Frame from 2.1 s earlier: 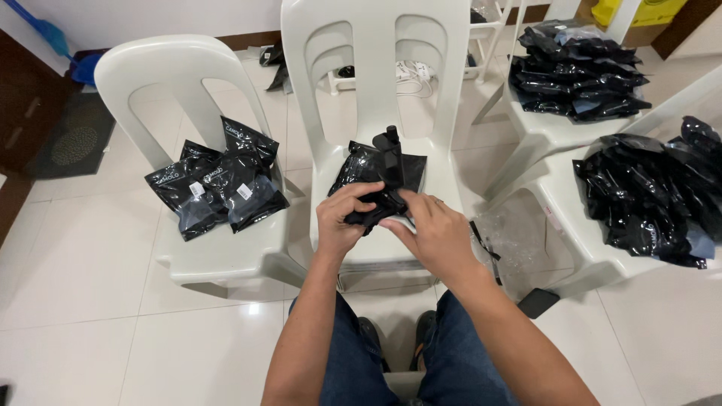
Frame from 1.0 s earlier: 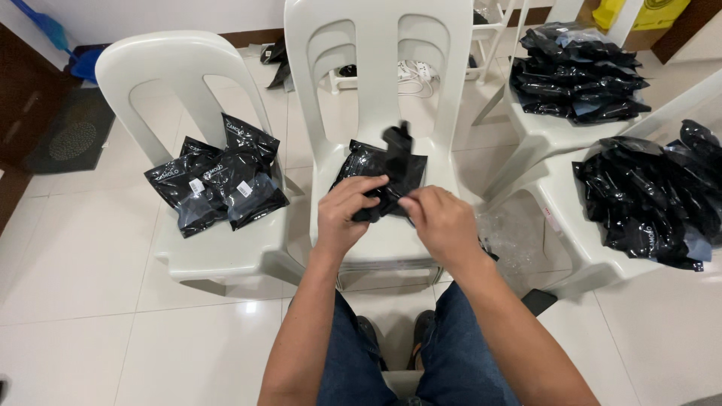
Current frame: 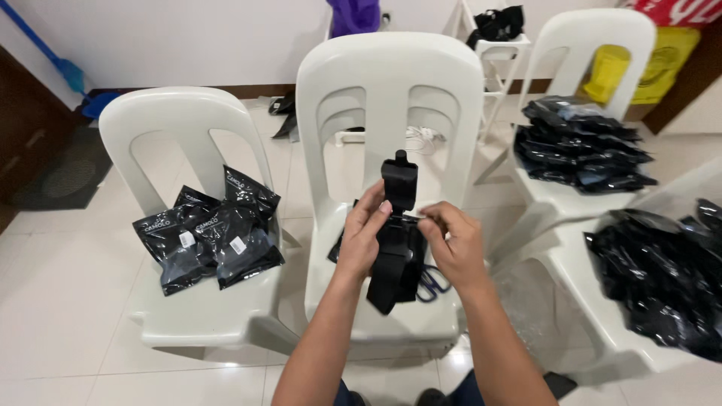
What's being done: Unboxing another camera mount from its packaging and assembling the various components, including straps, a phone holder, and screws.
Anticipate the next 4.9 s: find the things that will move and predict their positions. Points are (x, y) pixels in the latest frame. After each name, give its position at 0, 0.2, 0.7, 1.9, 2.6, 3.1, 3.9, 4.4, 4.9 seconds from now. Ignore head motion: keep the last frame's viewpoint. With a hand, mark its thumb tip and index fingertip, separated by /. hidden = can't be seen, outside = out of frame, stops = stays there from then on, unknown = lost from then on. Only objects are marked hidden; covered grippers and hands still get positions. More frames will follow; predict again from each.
left hand: (387, 203)/(391, 180) (381, 216)/(378, 188) (385, 232)/(377, 182) (381, 234)/(376, 188) (387, 234)/(386, 189) (384, 232)/(384, 189) (375, 232)/(377, 191) (389, 239)/(390, 192) (386, 235)/(387, 190)
right hand: (420, 214)/(420, 214) (414, 218)/(410, 205) (416, 214)/(407, 220) (419, 223)/(413, 220) (425, 211)/(415, 219) (412, 225)/(409, 217) (407, 226)/(405, 212) (427, 215)/(415, 228) (421, 217)/(414, 237)

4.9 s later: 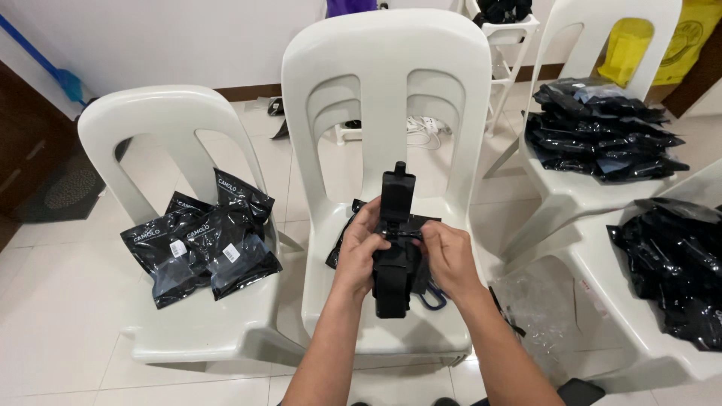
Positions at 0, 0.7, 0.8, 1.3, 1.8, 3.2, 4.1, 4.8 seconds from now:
black head strap mount with phone holder: (395, 241) (393, 239) (396, 238) (383, 238) (384, 240) (377, 247) (392, 247) (377, 243)
left hand: (387, 246)/(387, 195) (386, 248)/(386, 195) (387, 246)/(388, 194) (375, 246)/(376, 196) (375, 245)/(383, 201) (366, 249)/(377, 200) (390, 221)/(370, 256) (356, 232)/(364, 210)
right hand: (427, 225)/(419, 248) (415, 232)/(412, 228) (426, 222)/(417, 243) (411, 235)/(408, 229) (412, 239)/(410, 225) (394, 243)/(385, 254) (432, 223)/(430, 221) (472, 208)/(440, 230)

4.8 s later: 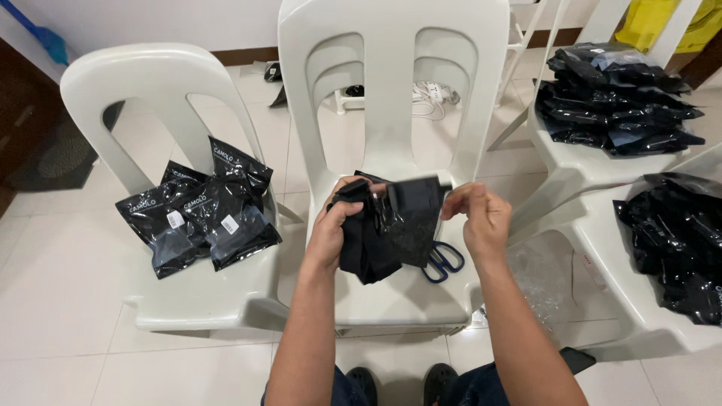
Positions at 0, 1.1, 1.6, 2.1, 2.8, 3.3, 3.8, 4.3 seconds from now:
black head strap mount with phone holder: (380, 218) (379, 231) (382, 225) (402, 227) (418, 219) (406, 217) (387, 217) (393, 221)
left hand: (358, 207)/(366, 184) (364, 190)/(366, 193) (369, 186)/(377, 185) (413, 241)/(413, 188) (403, 210)/(412, 188) (408, 208)/(413, 188) (381, 191)/(381, 171) (400, 236)/(386, 163)
right hand: (480, 182)/(446, 205) (396, 227)/(394, 209) (399, 223)/(401, 215) (428, 216)/(466, 156) (435, 203)/(471, 170) (411, 214)/(438, 177) (412, 216)/(403, 186) (409, 213)/(412, 204)

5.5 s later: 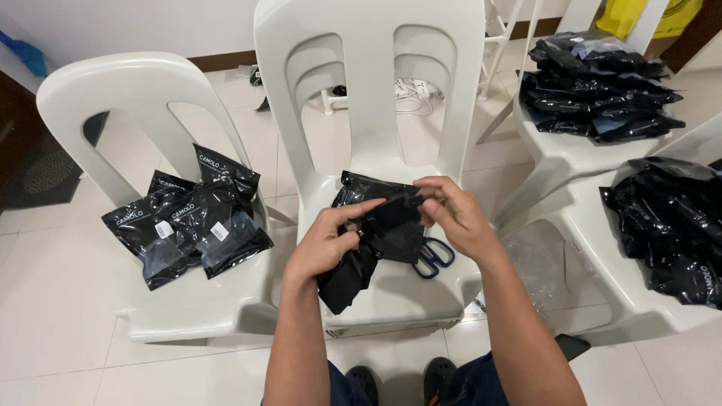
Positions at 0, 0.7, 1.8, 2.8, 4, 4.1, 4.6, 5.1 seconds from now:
black head strap mount with phone holder: (367, 235) (382, 209) (383, 208) (396, 201) (390, 205) (389, 203) (408, 198) (406, 205)
left hand: (354, 245)/(380, 205) (382, 218)/(371, 165) (377, 187)/(374, 173) (395, 203)/(355, 158) (385, 217)/(398, 171) (398, 217)/(405, 170) (407, 209)/(384, 171) (387, 194)/(391, 187)
right hand: (424, 201)/(413, 188) (391, 214)/(399, 181) (396, 206)/(401, 178) (409, 191)/(404, 184) (398, 203)/(400, 199) (401, 200)/(399, 194) (432, 179)/(433, 169) (411, 195)/(421, 171)

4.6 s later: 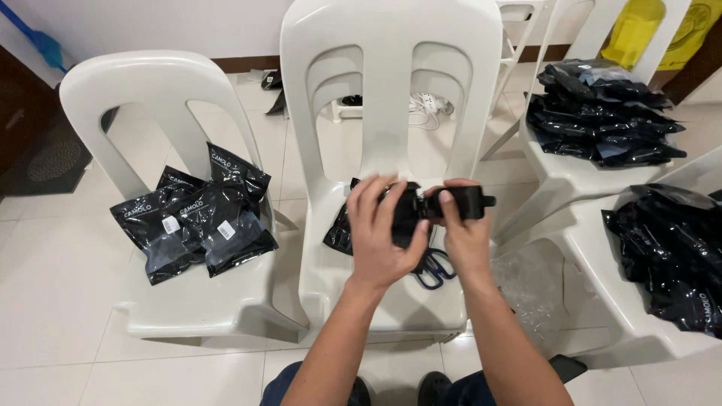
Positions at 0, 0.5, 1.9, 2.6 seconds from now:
black head strap mount with phone holder: (423, 209) (419, 215) (399, 207) (352, 179)
left hand: (424, 219)/(404, 180) (402, 204)/(405, 197) (326, 186)/(326, 179) (360, 201)/(314, 155)
right hand: (447, 192)/(447, 182) (425, 206)/(435, 183) (451, 193)/(442, 192) (393, 220)/(389, 237)

